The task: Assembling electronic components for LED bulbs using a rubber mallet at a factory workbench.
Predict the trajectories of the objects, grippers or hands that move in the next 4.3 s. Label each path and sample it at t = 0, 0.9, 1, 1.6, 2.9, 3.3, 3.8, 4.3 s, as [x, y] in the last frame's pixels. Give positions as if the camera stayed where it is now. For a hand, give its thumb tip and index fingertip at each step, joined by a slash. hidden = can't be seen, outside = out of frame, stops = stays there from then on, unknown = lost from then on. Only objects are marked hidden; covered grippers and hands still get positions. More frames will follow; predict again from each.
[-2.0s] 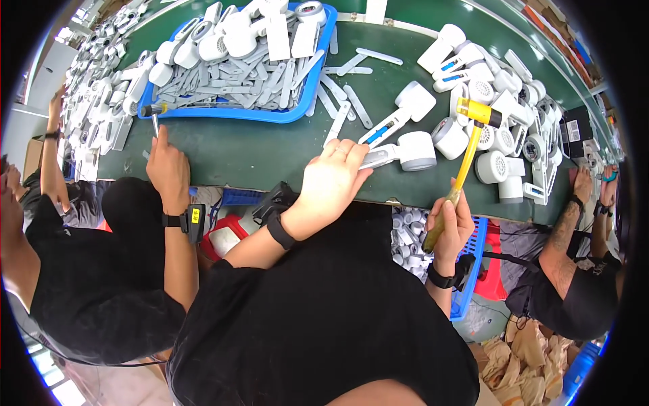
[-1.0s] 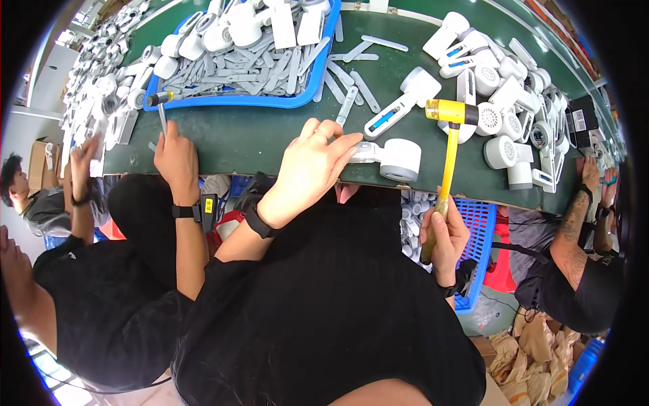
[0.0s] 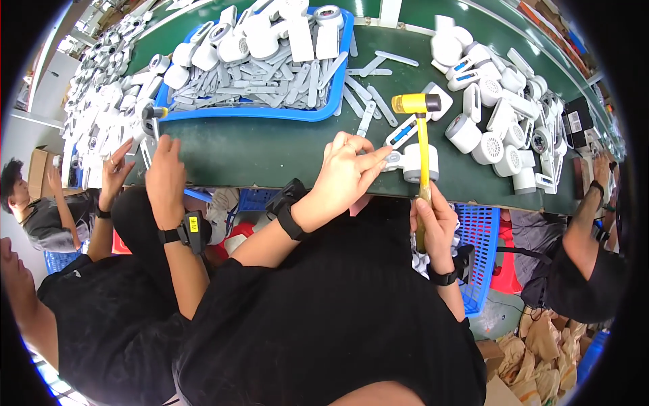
yellow rubber mallet: [423, 144] [446, 167] [433, 173] [427, 166] [404, 173] [388, 172] [389, 175] [408, 174]
gray plastic cover strip: [389, 159] [379, 158] [379, 158] [375, 160] [364, 160] stops
left hand: [380, 167]/[389, 152] [378, 161]/[378, 155] [378, 161]/[378, 155] [374, 166]/[371, 153] [365, 173]/[358, 156] [357, 174]/[350, 156] stops
right hand: [420, 200]/[420, 176] [448, 231]/[454, 204] [447, 231]/[452, 203] [450, 229]/[454, 202] [432, 231]/[434, 203] [421, 230]/[422, 201] [420, 231]/[420, 202] [434, 226]/[436, 199]

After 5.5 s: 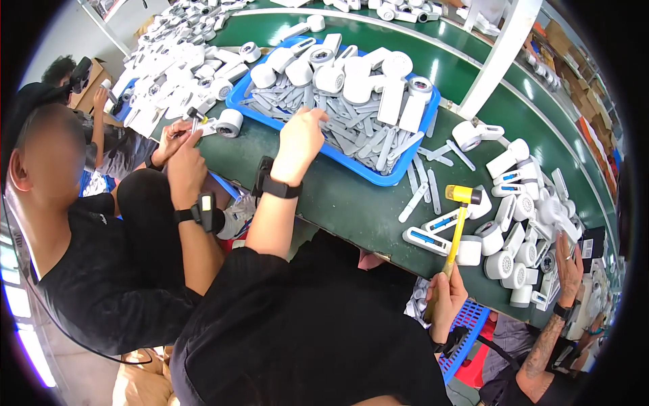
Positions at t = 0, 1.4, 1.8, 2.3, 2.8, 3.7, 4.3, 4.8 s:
yellow rubber mallet: [458, 228] [460, 232] [461, 234] [460, 234] [459, 232] [462, 251] [461, 270] [458, 270]
white handheld fan housing: [447, 248] [447, 248] [447, 248] [447, 248] [447, 248] [447, 248] [435, 242] [434, 240]
left hand: [315, 126]/[318, 121] [328, 118]/[317, 108] [343, 117]/[309, 97] [337, 111]/[302, 94] [305, 106]/[297, 90] [425, 201]/[434, 192] [412, 244]/[420, 228] [416, 233]/[431, 223]
right hand: [441, 274]/[447, 255] [444, 276]/[450, 257] [445, 276]/[452, 258] [445, 277]/[450, 259] [445, 277]/[450, 258] [437, 297]/[449, 278] [434, 316]/[446, 298] [432, 316]/[444, 299]

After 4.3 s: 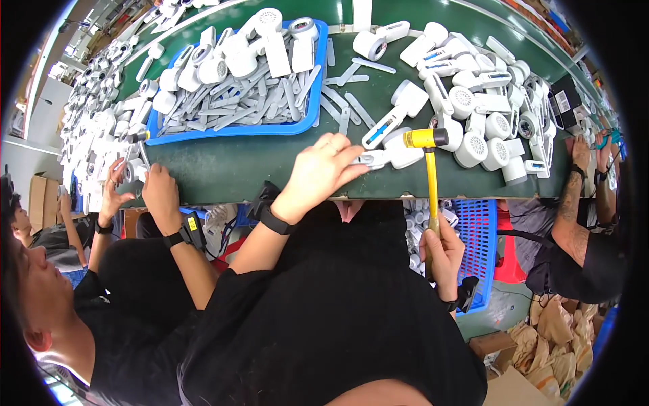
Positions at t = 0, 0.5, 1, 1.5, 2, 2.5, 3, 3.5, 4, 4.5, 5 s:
yellow rubber mallet: [431, 173] [428, 175] [412, 177] [423, 176] [443, 162] [423, 166] [404, 174] [397, 178] [390, 173] stops
left hand: [362, 171]/[361, 151] [358, 158]/[368, 141] [357, 159]/[371, 145] [375, 162]/[374, 158] [374, 161]/[376, 155] [370, 167]/[365, 154] [361, 169]/[353, 155] [362, 171]/[355, 156] [354, 172]/[346, 152] [354, 172]/[347, 156] [352, 169]/[345, 150]
right hand: [427, 232]/[431, 208] [425, 233]/[429, 210] [420, 236]/[424, 213] [437, 232]/[442, 206] [454, 223]/[459, 197] [444, 223]/[446, 197] [432, 235]/[433, 207] [424, 232]/[425, 205] [414, 229]/[411, 202] [419, 232]/[420, 203] [420, 231]/[421, 204]

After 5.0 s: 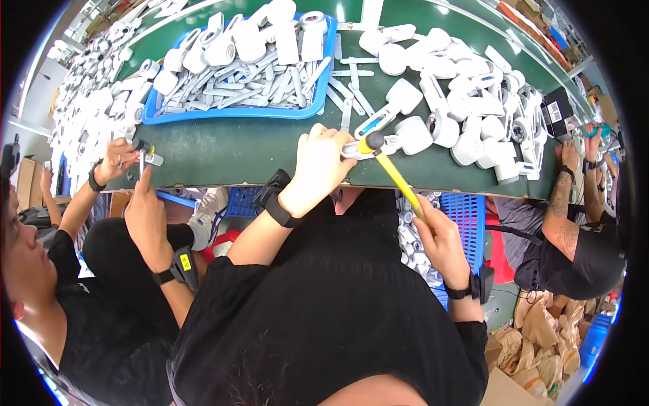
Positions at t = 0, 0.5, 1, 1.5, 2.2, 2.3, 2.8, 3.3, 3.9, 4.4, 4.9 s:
yellow rubber mallet: [390, 171] [452, 150] [459, 147] [448, 151] [423, 129] [427, 121] [425, 114] [433, 118] [431, 117] [428, 120] [427, 143]
white handheld fan housing: [390, 143] [364, 128] [323, 12] outside outside outside outside outside outside outside hidden
white handheld fan housing: [390, 111] [390, 111] [390, 111] [392, 107] [380, 143] stops
gray plastic cover strip: hidden hidden hidden hidden hidden hidden hidden hidden hidden [282, 75] [337, 138]
left hand: [352, 162]/[347, 143] [324, 134]/[332, 134] [318, 3]/[324, 12] [381, 122]/[376, 113] [357, 149]/[352, 137] [351, 127]/[346, 114] [278, 109]/[277, 100] [253, 97]/[253, 98] [219, 94]/[208, 95] [285, 74]/[279, 74] [357, 134]/[343, 128]
right hand: [418, 223]/[419, 197] [443, 212]/[447, 185] [449, 202]/[454, 180] [440, 205]/[444, 183] [422, 185]/[422, 162] [422, 175]/[421, 154] [423, 165]/[420, 144] [427, 167]/[424, 146] [428, 166]/[424, 145] [425, 172]/[421, 149] [416, 192]/[417, 168]

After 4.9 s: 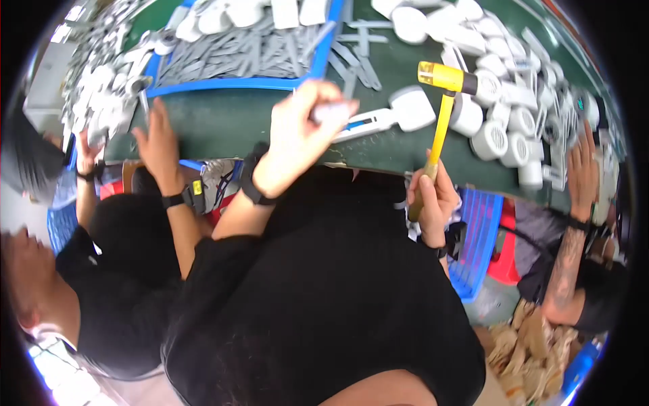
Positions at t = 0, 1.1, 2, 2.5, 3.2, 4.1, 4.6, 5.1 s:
yellow rubber mallet: [443, 122] [518, 258] [485, 186] [423, 144] [414, 133] [421, 120] [400, 132] [380, 140]
white handheld fan housing: [386, 119] [380, 112] [373, 111] [375, 110] [377, 114] stops
gray plastic cover strip: [330, 112] [347, 118] [353, 111] [357, 112] [357, 114] [357, 113] [347, 119] [340, 121]
left hand: [354, 108]/[337, 101] [345, 126]/[348, 102] [349, 112]/[355, 92] [352, 115]/[362, 95] [356, 111]/[363, 99] [357, 109]/[360, 100] [344, 130]/[337, 113] [346, 131]/[337, 116]
right hand: [423, 176]/[429, 148] [482, 266]/[495, 253] [449, 227]/[460, 203] [425, 207]/[436, 182] [432, 197]/[440, 168] [437, 188]/[444, 158] [422, 200]/[431, 167] [414, 206]/[418, 176]

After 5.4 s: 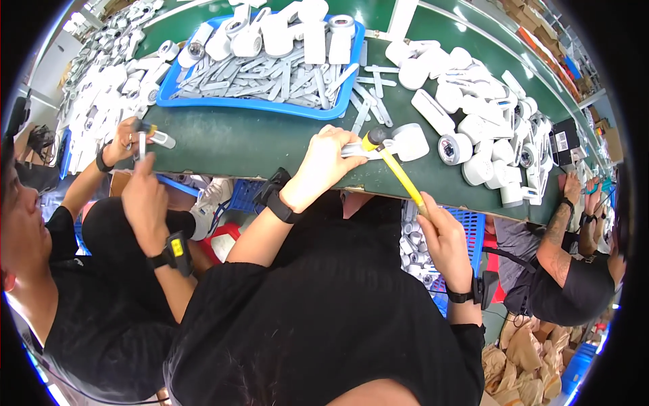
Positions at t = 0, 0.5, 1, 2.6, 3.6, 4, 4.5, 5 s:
yellow rubber mallet: [396, 165] [373, 164] [368, 167] [437, 170] [423, 164] [432, 168] hidden hidden
white handheld fan housing: [390, 147] [390, 149] [390, 149] [385, 154] [398, 157] [398, 157] [401, 157] [394, 151]
gray plastic cover strip: [360, 117] [360, 117] [360, 117] [360, 117] [365, 113] [376, 131] [390, 157] [385, 147]
left hand: [360, 161]/[356, 143] [350, 167]/[341, 149] [348, 167]/[342, 149] [346, 144]/[345, 145] [363, 127]/[353, 126] [358, 118]/[358, 114] [386, 162]/[387, 136] [380, 148]/[388, 133]
right hand: [422, 220]/[425, 194] [407, 217]/[407, 189] [404, 216]/[403, 190] [434, 224]/[440, 201] [423, 216]/[427, 194] [430, 221]/[434, 199] unknown

